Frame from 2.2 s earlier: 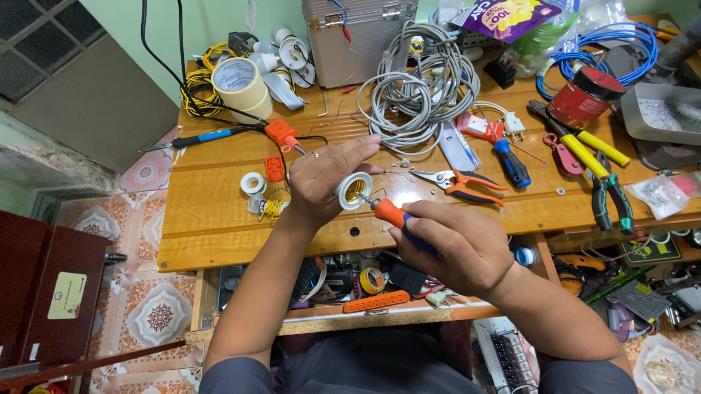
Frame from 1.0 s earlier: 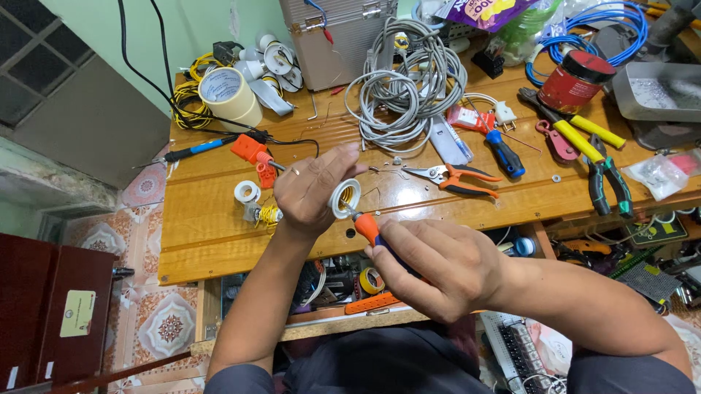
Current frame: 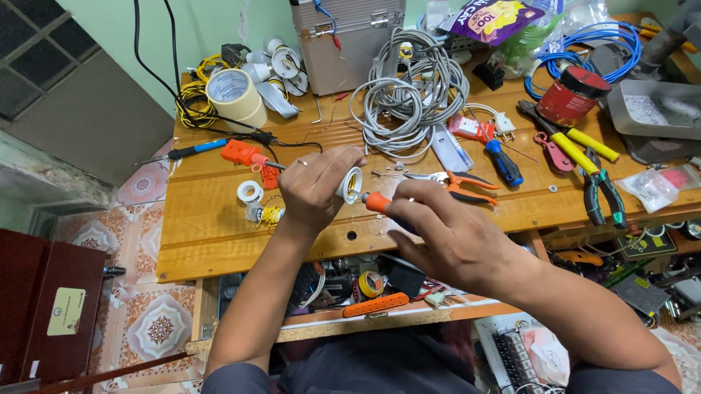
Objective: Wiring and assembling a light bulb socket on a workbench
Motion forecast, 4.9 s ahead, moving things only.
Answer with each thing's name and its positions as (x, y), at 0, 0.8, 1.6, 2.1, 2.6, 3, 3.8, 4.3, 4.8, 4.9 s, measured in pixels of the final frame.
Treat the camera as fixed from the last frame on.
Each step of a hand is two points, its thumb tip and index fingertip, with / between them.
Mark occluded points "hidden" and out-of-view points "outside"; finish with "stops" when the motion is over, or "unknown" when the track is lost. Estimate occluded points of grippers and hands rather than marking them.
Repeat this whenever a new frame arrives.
white bulb socket with orange plug stem: (349, 185) (363, 191) (362, 198) (362, 199) (362, 207) (352, 190) (335, 205) (342, 206) stops
orange and navy screwdriver: (386, 207) (401, 209) (390, 215) (391, 223) (394, 234) (396, 205) (369, 215) (362, 215) (356, 218) (356, 217)
left hand: (365, 163)/(363, 154) (378, 175)/(377, 165) (376, 180)/(380, 172) (382, 184)/(382, 174) (378, 192)/(383, 186) (365, 194)/(359, 178) (334, 200)/(335, 199) (341, 204)/(340, 198) stops
right hand: (385, 226)/(380, 204) (402, 224)/(405, 202) (407, 242)/(396, 224) (390, 261)/(395, 225) (386, 264)/(407, 233) (407, 216)/(398, 193) (364, 218)/(363, 207) (367, 222)/(364, 211) (366, 227)/(358, 217) (361, 223)/(354, 211)

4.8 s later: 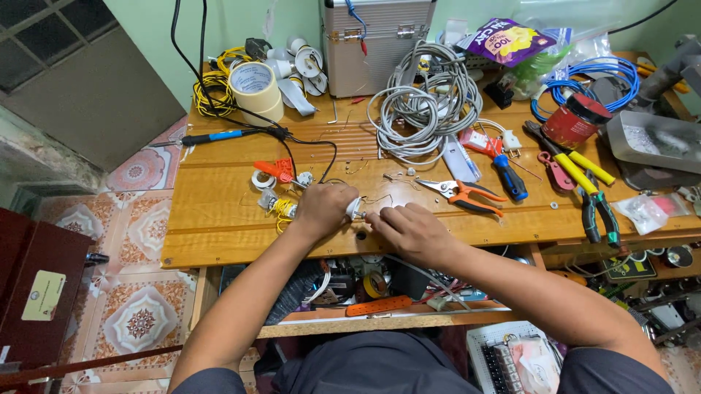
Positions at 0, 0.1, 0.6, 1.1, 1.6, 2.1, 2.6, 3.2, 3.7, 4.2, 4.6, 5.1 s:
white bulb socket with orange plug stem: (354, 207) (355, 207) (356, 208) (358, 208) (356, 209) (358, 210) (329, 209) (326, 210) (328, 205) (330, 204) stops
orange and navy screwdriver: (371, 219) (371, 218) (375, 216) (387, 222) (383, 220) (386, 224) (363, 225) (354, 224) (357, 220) (361, 224) (365, 216) (367, 219)
left hand: (353, 208)/(354, 200) (350, 210)/(353, 200) (351, 211)/(353, 201) (352, 209)/(352, 202) (352, 209)/(353, 201) (356, 205)/(357, 203) (351, 181)/(341, 197) (345, 180)/(333, 198) (342, 175)/(328, 194) (342, 178)/(334, 193) stops
right hand: (380, 228)/(373, 219) (376, 225)/(370, 212) (382, 226)/(376, 214) (382, 231)/(381, 214) (373, 229)/(377, 214) (383, 217)/(378, 215) (370, 247)/(358, 235) (361, 248)/(351, 221) (374, 230)/(367, 223) (359, 249)/(376, 216) (363, 235)/(377, 205) (369, 239)/(368, 204)

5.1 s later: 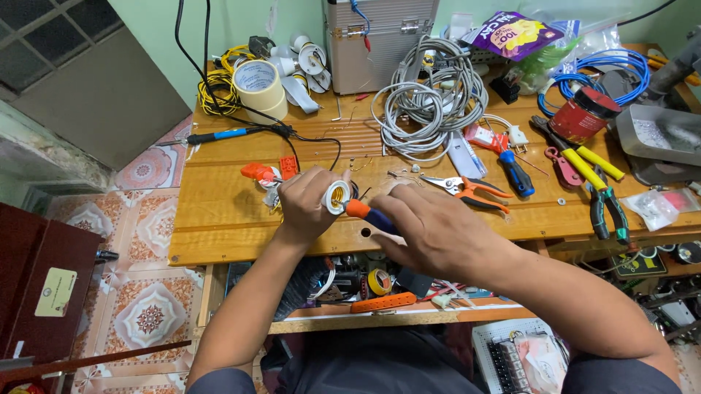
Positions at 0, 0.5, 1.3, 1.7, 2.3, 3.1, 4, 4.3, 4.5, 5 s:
white bulb socket with orange plug stem: (336, 197) (341, 199) (322, 194) (327, 192) (332, 191) (332, 188) (329, 189) (328, 188) (329, 190) (326, 196)
orange and navy screwdriver: (371, 216) (378, 216) (372, 199) (358, 199) (362, 193) (363, 190) (352, 186) (353, 186) (342, 190) (344, 198)
right hand: (373, 236)/(372, 201) (373, 229)/(386, 207) (370, 211)/(371, 187) (363, 206)/(356, 191) (358, 202)/(351, 173) (361, 200)/(354, 164) (352, 196)/(342, 162) (352, 198)/(347, 162) (351, 198)/(340, 180) (345, 206)/(353, 197)

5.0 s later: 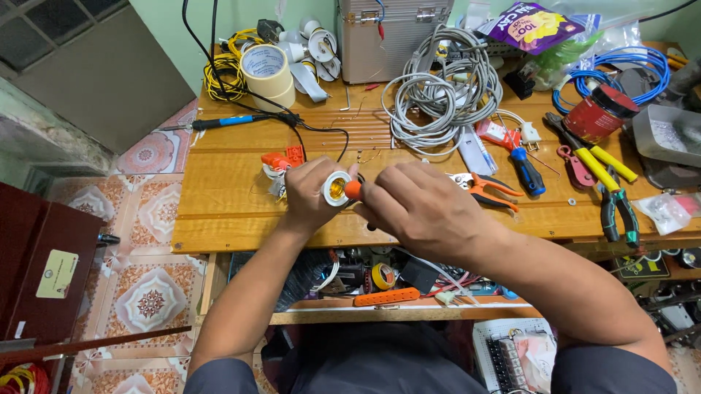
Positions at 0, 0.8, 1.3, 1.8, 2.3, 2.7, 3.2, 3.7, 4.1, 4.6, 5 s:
white bulb socket with orange plug stem: (336, 188) (314, 175) (351, 177) (358, 181) (357, 179) (359, 183) (340, 164) (284, 152) (276, 157) (309, 145) (333, 161)
orange and navy screwdriver: (357, 192) (440, 166) hidden hidden hidden hidden hidden hidden (406, 204) stops
white LED light bulb: (291, 51) (291, 51) (291, 51) (291, 51) (291, 51) (291, 51) (291, 51) (283, 39) (278, 32) (359, 118) (374, 157)
left hand: (358, 165)/(344, 183) (337, 173)/(325, 158) (356, 177)/(359, 164) (365, 187)/(366, 167) (363, 184)/(364, 166) (365, 185)/(368, 170) (346, 166)/(345, 153) (281, 152)/(280, 131) (301, 156)/(271, 137) (321, 163)/(306, 131) (344, 181)/(339, 145)
right hand: (358, 200)/(366, 191) (429, 170)/(446, 158) (375, 196)/(372, 177) (363, 198)/(359, 187) (360, 196)/(355, 180) (364, 201)/(357, 188) (369, 173)/(366, 149) (288, 46)/(284, 36) (278, 50)/(285, 21) (351, 143)/(360, 93) (360, 176)/(374, 138)

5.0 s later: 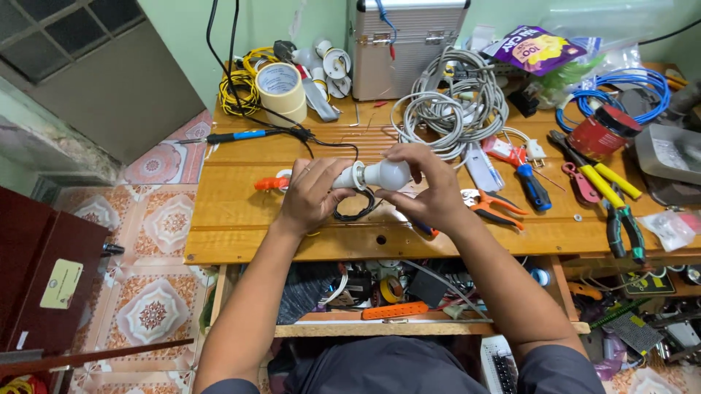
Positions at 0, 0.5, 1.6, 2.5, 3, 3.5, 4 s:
white bulb socket with orange plug stem: (347, 176) (356, 181) (361, 187) (364, 188) (369, 195) (369, 194) (367, 190)
white LED light bulb: (389, 174) (395, 180) (398, 184) (406, 190) (404, 196) (405, 195) (404, 190)
left hand: (357, 196)/(353, 161) (363, 197)/(363, 167) (368, 203)/(367, 172) (369, 205)/(367, 174) (376, 210)/(374, 180) (375, 207)/(375, 179) (374, 203)/(373, 176)
right hand: (374, 192)/(388, 156) (397, 194)/(393, 165) (402, 196)/(397, 176) (398, 205)/(399, 172) (409, 188)/(400, 172) (407, 191)/(401, 171) (398, 207)/(406, 164)

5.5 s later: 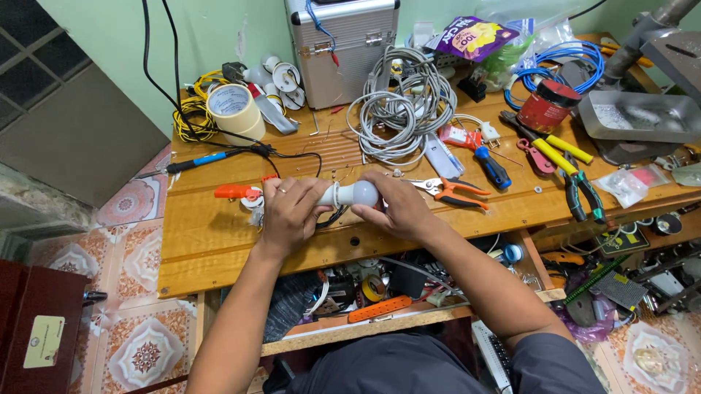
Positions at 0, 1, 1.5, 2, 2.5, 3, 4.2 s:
white bulb socket with orange plug stem: (328, 196) (331, 193) (331, 186) (350, 158) (351, 165) (325, 190) (293, 204)
white LED light bulb: (360, 194) (364, 190) (368, 187) (384, 167) (392, 166) (365, 196) (263, 206)
right hand: (354, 207)/(359, 180) (355, 206)/(356, 169) (358, 200)/(362, 169) (371, 176)/(378, 151) (379, 178)/(388, 149) (350, 207)/(359, 182) (369, 180)/(367, 178)

